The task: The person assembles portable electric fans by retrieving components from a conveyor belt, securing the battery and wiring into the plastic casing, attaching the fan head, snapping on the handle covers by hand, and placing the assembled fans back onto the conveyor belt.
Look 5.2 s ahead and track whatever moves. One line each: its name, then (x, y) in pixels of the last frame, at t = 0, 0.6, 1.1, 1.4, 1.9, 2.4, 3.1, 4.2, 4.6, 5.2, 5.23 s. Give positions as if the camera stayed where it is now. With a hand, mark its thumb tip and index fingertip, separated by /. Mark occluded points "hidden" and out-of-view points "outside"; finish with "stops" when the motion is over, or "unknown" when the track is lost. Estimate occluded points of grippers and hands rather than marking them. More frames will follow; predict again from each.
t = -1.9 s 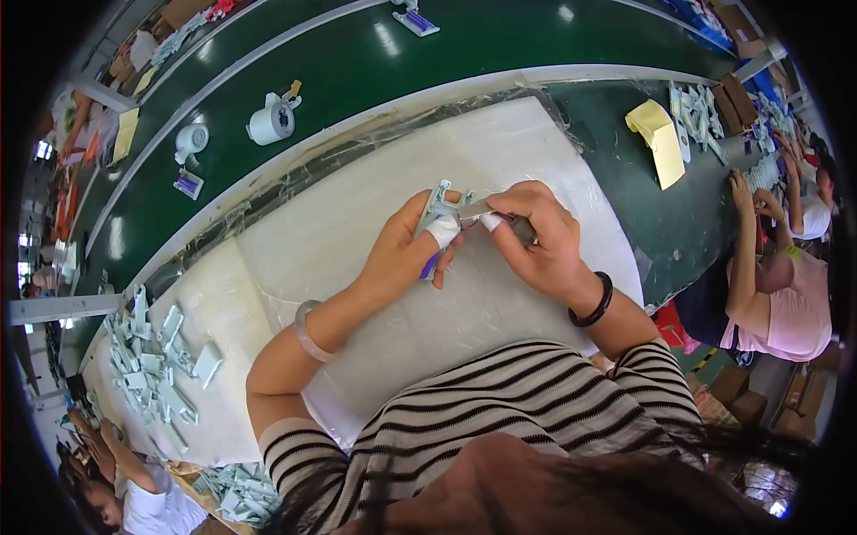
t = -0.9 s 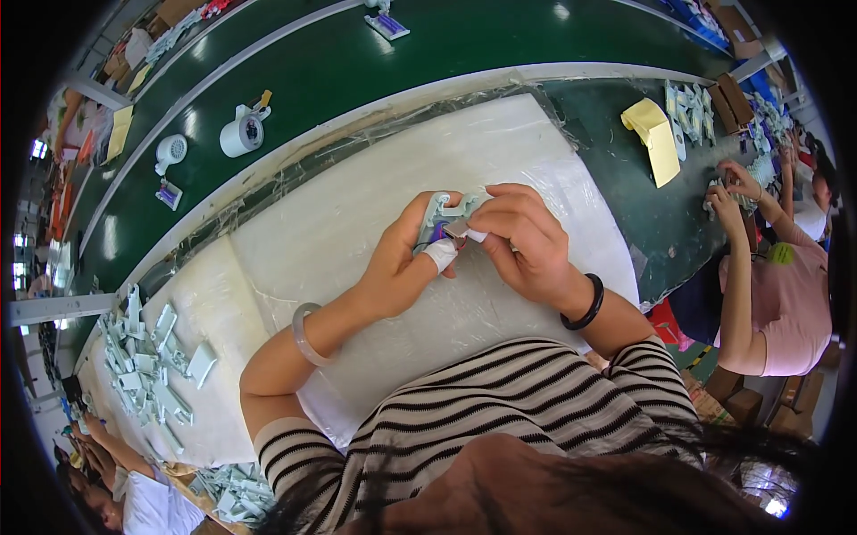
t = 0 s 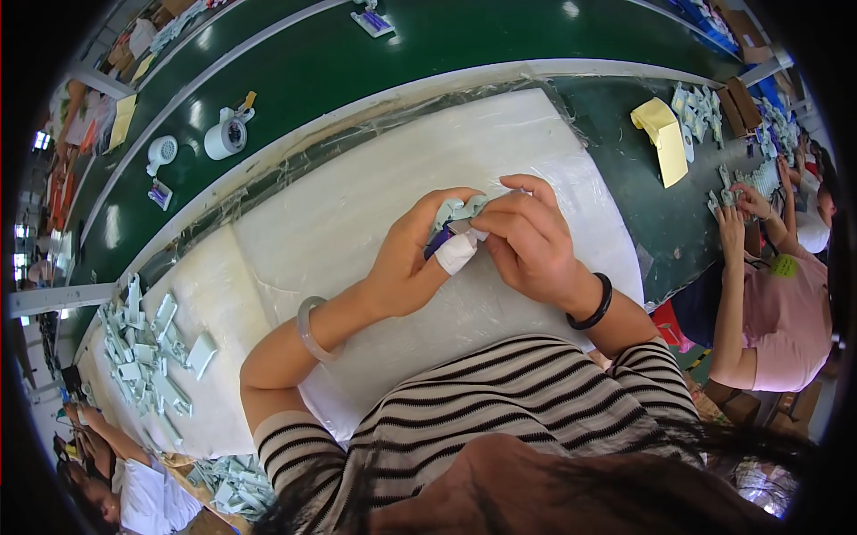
mint fan with purple battery: (453, 222) (439, 222) (445, 223) (440, 209) (401, 231) (293, 41) stops
mint fan with purple battery: (229, 134) (229, 134) (229, 134) (229, 134) (229, 134) (185, 161) (277, 139) (482, 259) (457, 226) (452, 208) (451, 208)
left hand: (468, 243)/(474, 200) (478, 243)/(479, 192) (472, 238)/(479, 198) (471, 232)/(473, 205) (450, 169)/(463, 168) (238, 95)/(218, 93) (259, 144)/(282, 132) (422, 249)/(434, 208) (438, 241)/(437, 197) (446, 221)/(448, 191) (444, 220)/(450, 192)
right hand: (493, 231)/(481, 224) (496, 231)/(483, 222) (492, 236)/(481, 228) (488, 235)/(479, 228) (493, 220)/(476, 197) (496, 224)/(473, 190) (472, 229)/(457, 195) (476, 246)/(463, 271) (494, 231)/(481, 237) (506, 234)/(507, 225) (505, 232)/(506, 223)

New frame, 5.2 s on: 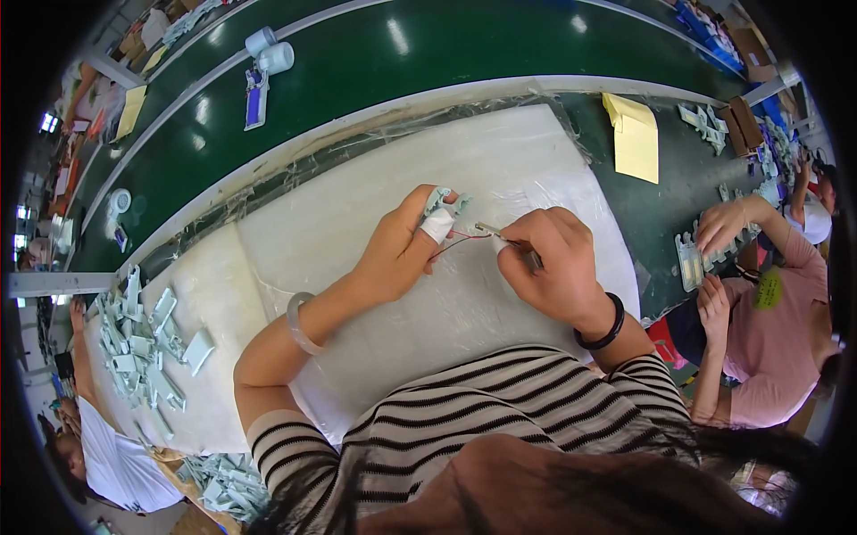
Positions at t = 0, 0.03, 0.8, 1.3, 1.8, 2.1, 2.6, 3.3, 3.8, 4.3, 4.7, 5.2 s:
mint fan with purple battery: (458, 218) (458, 218) (455, 237) (455, 244) (455, 246) (452, 249) (442, 246) (449, 260) (408, 172) (265, 98) stops
mint fan with purple battery: (257, 51) (257, 51) (257, 51) (257, 51) (257, 51) (257, 51) (257, 51) (257, 51) (257, 51) (179, 116) (176, 117) (176, 134)
left hand: (449, 231)/(453, 202) (448, 229)/(454, 203) (457, 262)/(463, 218) unknown
right hand: (507, 246)/(509, 237) (506, 243)/(509, 235) (492, 249)/(486, 238) (492, 250)/(484, 241) (489, 250)/(483, 242) (486, 253)/(482, 246) (485, 248)/(477, 241) (467, 272)/(450, 217) (491, 233)/(488, 179) (484, 242)/(468, 196) (480, 247)/(465, 203) (465, 258)/(452, 217)

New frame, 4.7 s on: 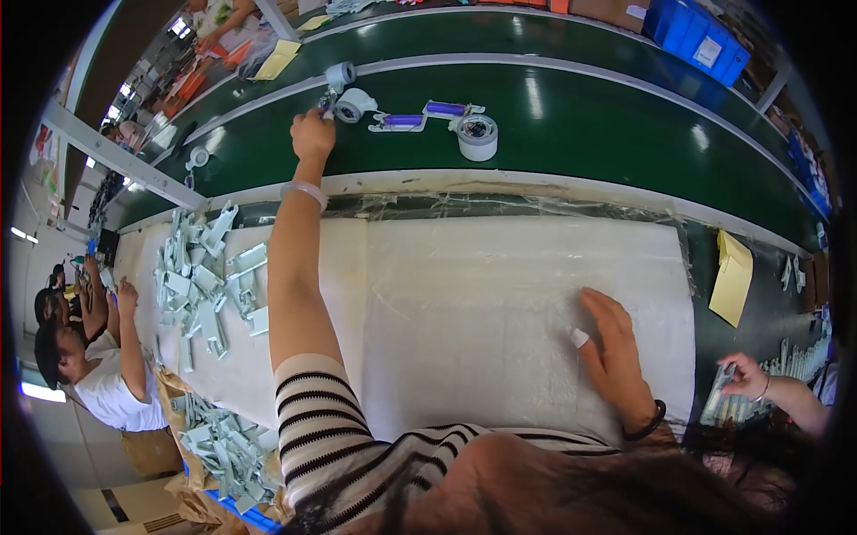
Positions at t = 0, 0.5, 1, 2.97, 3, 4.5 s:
mint fan with purple battery: (333, 90) (326, 105) (279, 113) (567, 332) (576, 328) (632, 335)
left hand: (330, 113)/(322, 107) (321, 133)/(302, 132) (299, 136)/(294, 140) (486, 314)/(510, 303) (494, 310)/(517, 295) (555, 307)/(568, 295)
right hand: (584, 340)/(589, 297) (567, 345)/(573, 305) (548, 348)/(551, 316) (573, 349)/(574, 340) (574, 351)/(574, 342) (592, 339)/(602, 322)

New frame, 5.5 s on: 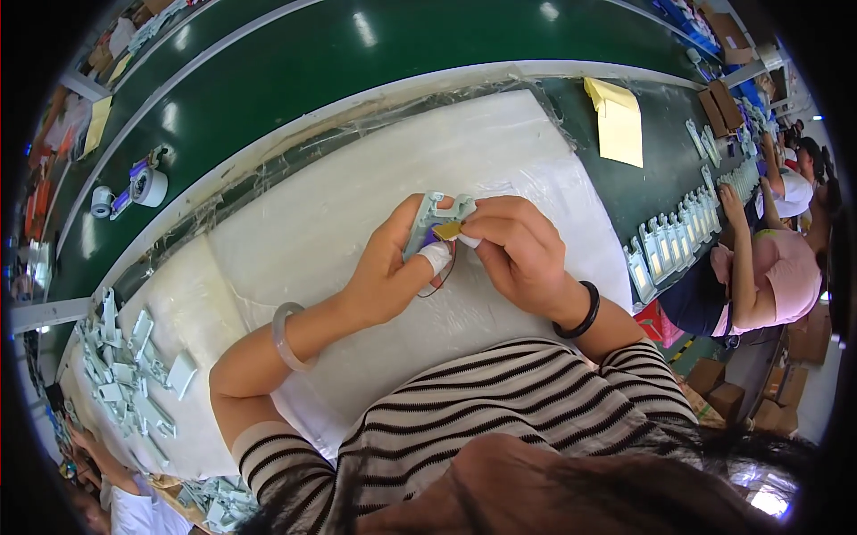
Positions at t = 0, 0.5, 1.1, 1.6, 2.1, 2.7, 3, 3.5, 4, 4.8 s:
mint fan with purple battery: (441, 227) (443, 230) (441, 233) (447, 227) (464, 227) (445, 228) (444, 230) (461, 227) (461, 202) (449, 230)
left hand: (438, 249)/(452, 201) (443, 254)/(457, 209) (453, 258)/(460, 217) (462, 246)/(462, 209) (472, 243)/(472, 203) (456, 243)/(462, 208) (450, 248)/(460, 215) (452, 238)/(456, 228) (448, 189)/(443, 177) (420, 235)/(427, 231)
right hand: (479, 242)/(471, 227) (479, 240)/(472, 228) (479, 237)/(469, 228) (480, 238)/(468, 227) (486, 236)/(475, 230) (477, 242)/(464, 233) (474, 245)/(464, 236) (476, 241)/(470, 226) (493, 254)/(477, 185) (502, 205)/(497, 148)

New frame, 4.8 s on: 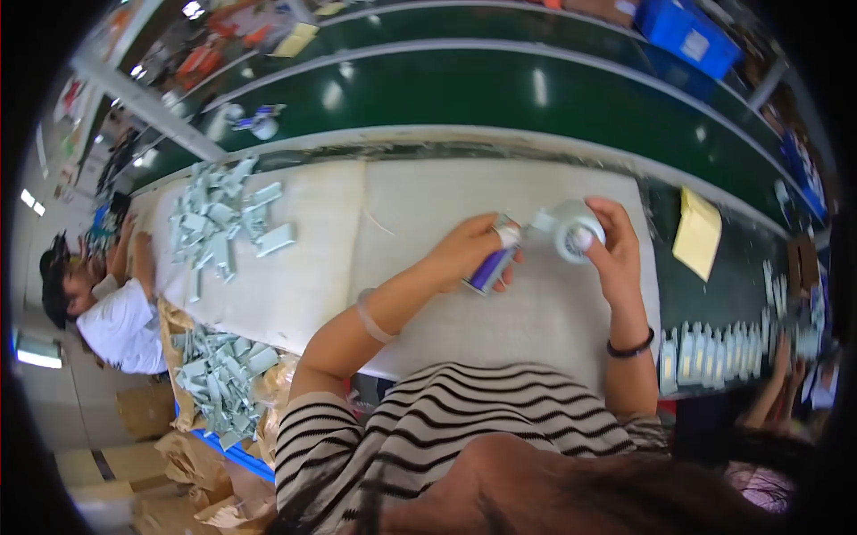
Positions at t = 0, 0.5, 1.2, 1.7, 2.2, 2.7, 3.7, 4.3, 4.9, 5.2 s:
mint fan with purple battery: (538, 241) (539, 264) (535, 262) (532, 262) (531, 264) (535, 268) (534, 284) (500, 278) (497, 257) (478, 191)
left hand: (518, 234)/(523, 239) (517, 270)/(527, 269) (523, 275)/(527, 274) (517, 282)/(519, 277) (514, 273)/(521, 277) (519, 278)/(523, 283) (529, 283)/(530, 290) (518, 235)/(530, 251) (493, 202)/(481, 185) (483, 198)/(482, 180)
right hand: (579, 237)/(591, 200) (574, 238)/(574, 212) (562, 243)/(568, 213) (556, 255)/(564, 218) (563, 257)/(568, 217) (568, 265)/(567, 223) (542, 258)/(534, 247) (524, 217)/(511, 223) (307, 221)/(316, 203) (302, 244)/(307, 228)

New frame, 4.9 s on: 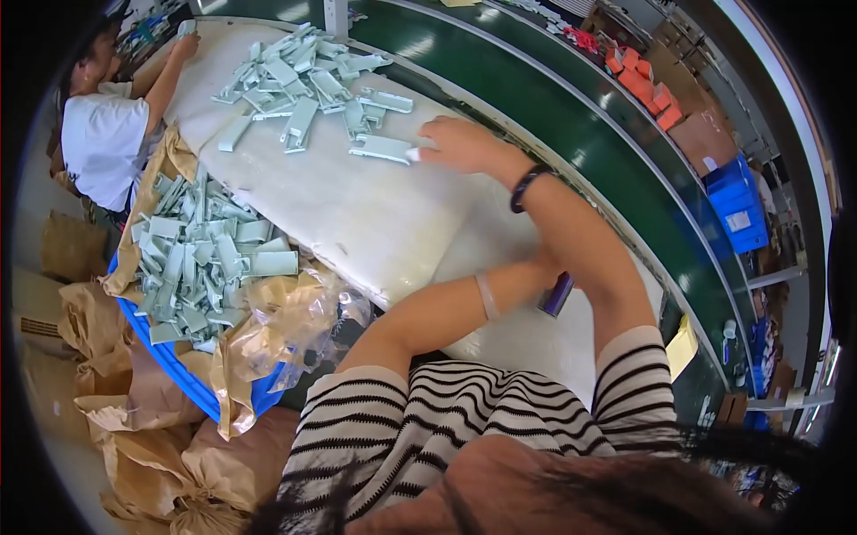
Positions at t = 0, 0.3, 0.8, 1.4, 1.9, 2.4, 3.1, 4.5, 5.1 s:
mint fan with purple battery: (558, 288) (572, 230) (528, 195) (531, 191) (537, 193) (536, 195) (530, 198) (521, 186) (501, 181)
mint plastic handle cover: (382, 148) (373, 158) (583, 211) (551, 218) (558, 230) (555, 231) (550, 231) (544, 219) (517, 211)
left hand: (584, 246)/(577, 227) (577, 238)/(576, 223) (531, 167)/(520, 166) (531, 171)/(528, 169) (547, 191)/(539, 167) (541, 193)/(536, 173) (532, 194)/(526, 173) (519, 182)/(512, 163) (510, 176)/(507, 166)
right hand: (418, 156)/(429, 146) (392, 172)/(403, 161) (575, 239)/(590, 222) (538, 253)/(557, 237) (556, 239)/(549, 241) (556, 238)/(539, 245) (566, 228)/(536, 245) (547, 230)/(530, 231) (573, 219)/(533, 226)

